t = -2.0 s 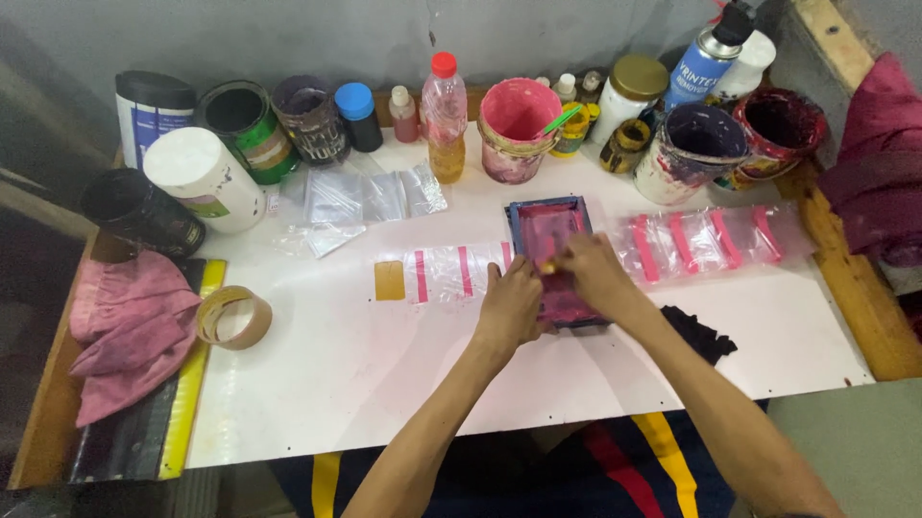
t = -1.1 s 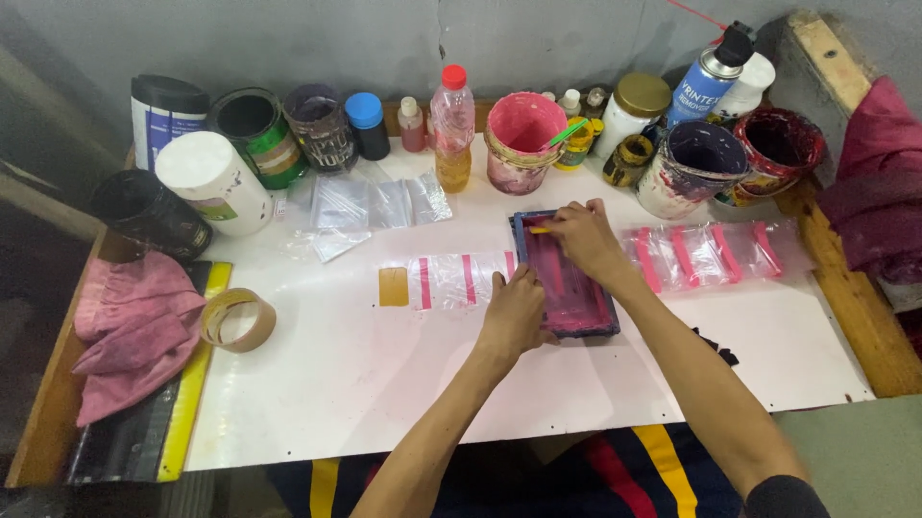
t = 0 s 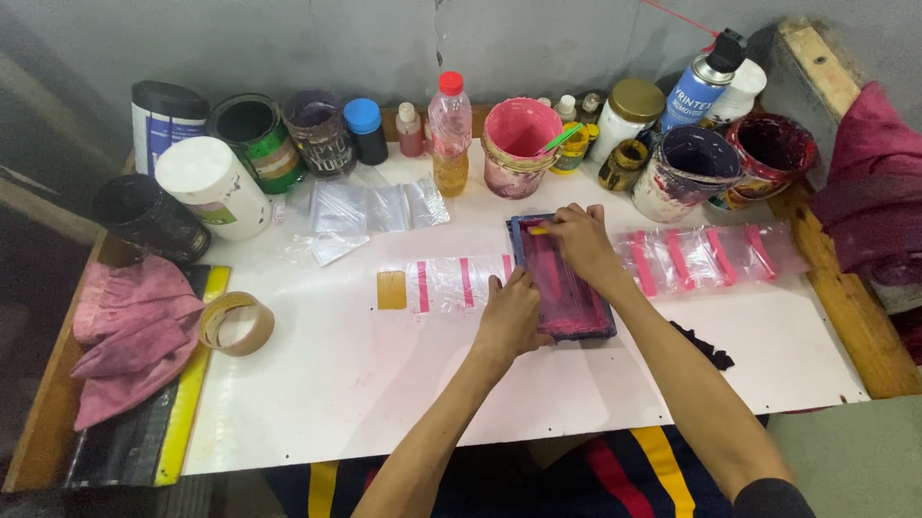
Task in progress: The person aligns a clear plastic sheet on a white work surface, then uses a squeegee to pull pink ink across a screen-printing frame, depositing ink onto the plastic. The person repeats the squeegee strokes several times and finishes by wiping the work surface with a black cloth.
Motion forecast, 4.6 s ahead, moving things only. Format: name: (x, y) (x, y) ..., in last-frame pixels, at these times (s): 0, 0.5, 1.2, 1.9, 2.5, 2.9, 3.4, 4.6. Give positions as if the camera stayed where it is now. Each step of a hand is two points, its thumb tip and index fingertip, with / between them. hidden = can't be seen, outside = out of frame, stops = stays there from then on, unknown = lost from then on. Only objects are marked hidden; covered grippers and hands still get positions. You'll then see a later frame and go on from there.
small yellow squeegee: (543, 232) (560, 315) (544, 244) (554, 317) (542, 255) (552, 313) (545, 247) (546, 253)
right hand: (553, 226)/(546, 236) (583, 322)/(572, 326) (555, 243)/(544, 241) (587, 318)/(576, 317) (562, 256)/(552, 255) (589, 319)/(574, 312) (559, 246)/(548, 244) (557, 254)/(552, 259)

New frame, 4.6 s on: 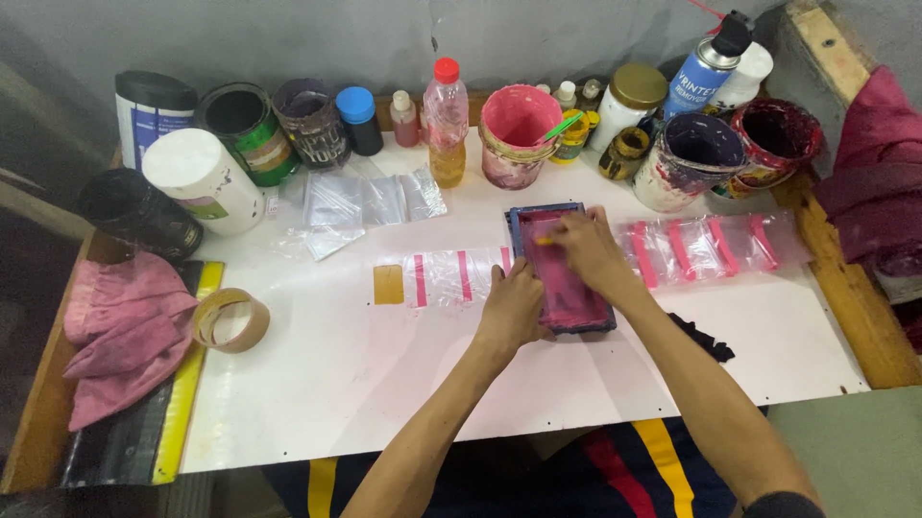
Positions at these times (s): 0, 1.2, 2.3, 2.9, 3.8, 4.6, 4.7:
blue screen-printing frame with pink mesh: (560, 269) (561, 269) (567, 268) (616, 246) (361, 292) (313, 308) (307, 314)
small yellow squeegee: (547, 240) (548, 213) (308, 254) stops
left hand: (549, 342)/(532, 289) (549, 343)/(533, 289) (420, 306)/(427, 270) (433, 305)/(437, 272) (318, 344)/(319, 318) (301, 347)/(269, 315) (336, 325)/(323, 291)
right hand: (557, 241)/(552, 246) (552, 213)/(543, 208) (602, 294)/(609, 284) (657, 274)/(660, 267) (400, 310)/(403, 309) (382, 318)/(379, 321) (430, 306)/(419, 306)

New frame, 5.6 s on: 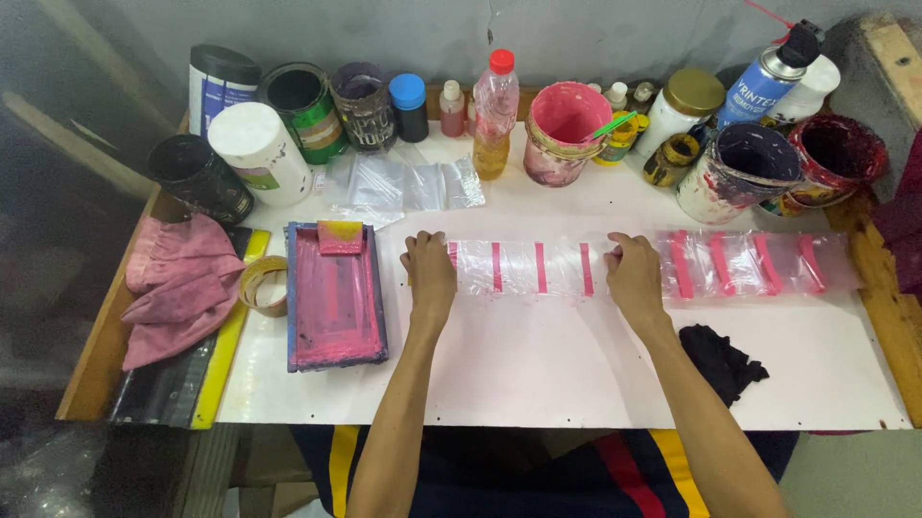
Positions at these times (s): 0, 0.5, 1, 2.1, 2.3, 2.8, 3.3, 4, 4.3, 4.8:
clear plastic sheet with pink stripes: (527, 268) (529, 266) (531, 264) (538, 264) (574, 266) (730, 264) (753, 266) (747, 260) stops
black cloth: (720, 366) (720, 366) (720, 366) (720, 366) (720, 366) (720, 366) (720, 366) (720, 366) (712, 346) (532, 295)
left hand: (439, 261)/(443, 238) (433, 256)/(441, 229) (435, 248)/(445, 238) (446, 251)/(454, 246) (470, 247)/(479, 237) (625, 248)/(634, 246) (667, 247)/(676, 240) (633, 228)/(638, 232) (577, 220)/(578, 211) (501, 227)/(499, 214)
right hand: (609, 260)/(609, 242) (614, 259)/(615, 254) (629, 256)/(630, 251) (645, 270)/(669, 250) (683, 273)/(682, 268) (846, 262)/(822, 249) (867, 265)/(845, 246) (806, 299)/(793, 283) (684, 363)/(680, 331) (521, 316)/(501, 296)

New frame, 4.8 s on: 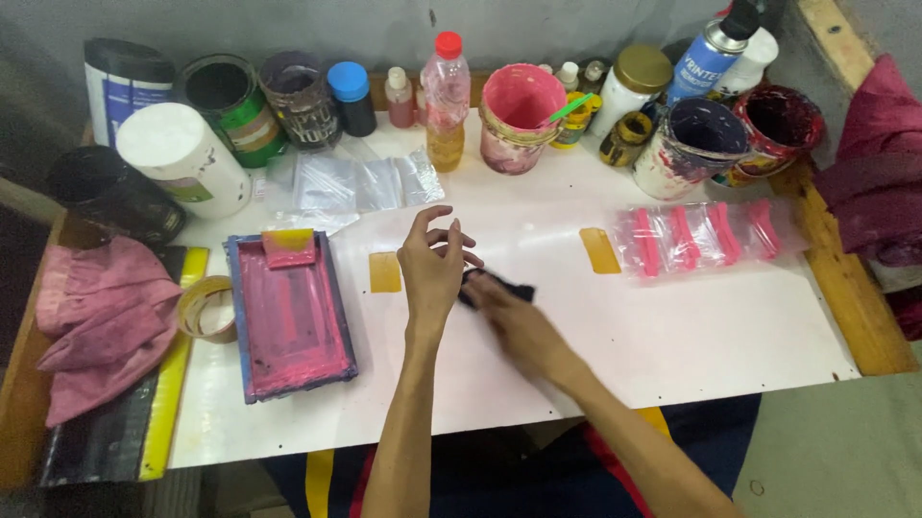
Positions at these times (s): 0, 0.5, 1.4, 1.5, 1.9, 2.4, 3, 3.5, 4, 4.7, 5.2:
black cloth: (494, 291) (485, 263) (509, 261) (469, 253) (490, 251) (528, 241) (531, 247) (538, 242) (544, 245) (532, 248) (487, 272)
left hand: (455, 225)/(453, 210) (394, 229)/(391, 213) (397, 245)/(453, 223) (470, 270)/(479, 243) (432, 254)/(494, 233) (418, 270)/(485, 240) (522, 256)/(498, 215) (528, 279)/(520, 215) (479, 246)/(505, 219) (448, 250)/(489, 213) (405, 241)/(486, 218)
right hand: (485, 312)/(463, 293) (478, 284)/(459, 259) (515, 256)/(522, 234) (486, 263)/(498, 227) (487, 242)/(488, 213) (540, 196)/(522, 189) (553, 195)/(524, 188) (531, 219)/(539, 255) (564, 213)/(546, 216) (558, 212)/(522, 187) (480, 279)/(464, 242)

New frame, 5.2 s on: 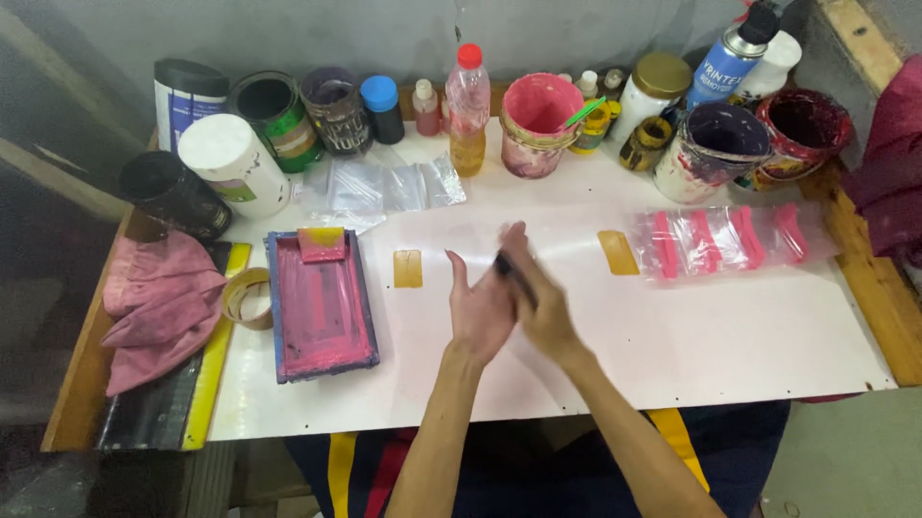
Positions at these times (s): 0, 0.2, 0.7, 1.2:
black cloth: (513, 276) (486, 305) (556, 257) (554, 227)
left hand: (435, 247)/(513, 227) (434, 249)/(498, 229) (378, 264)/(399, 233) (378, 268)/(396, 235)
right hand: (506, 285)/(491, 248) (481, 304)/(468, 274) (531, 253)/(553, 227) (541, 232)/(546, 209)

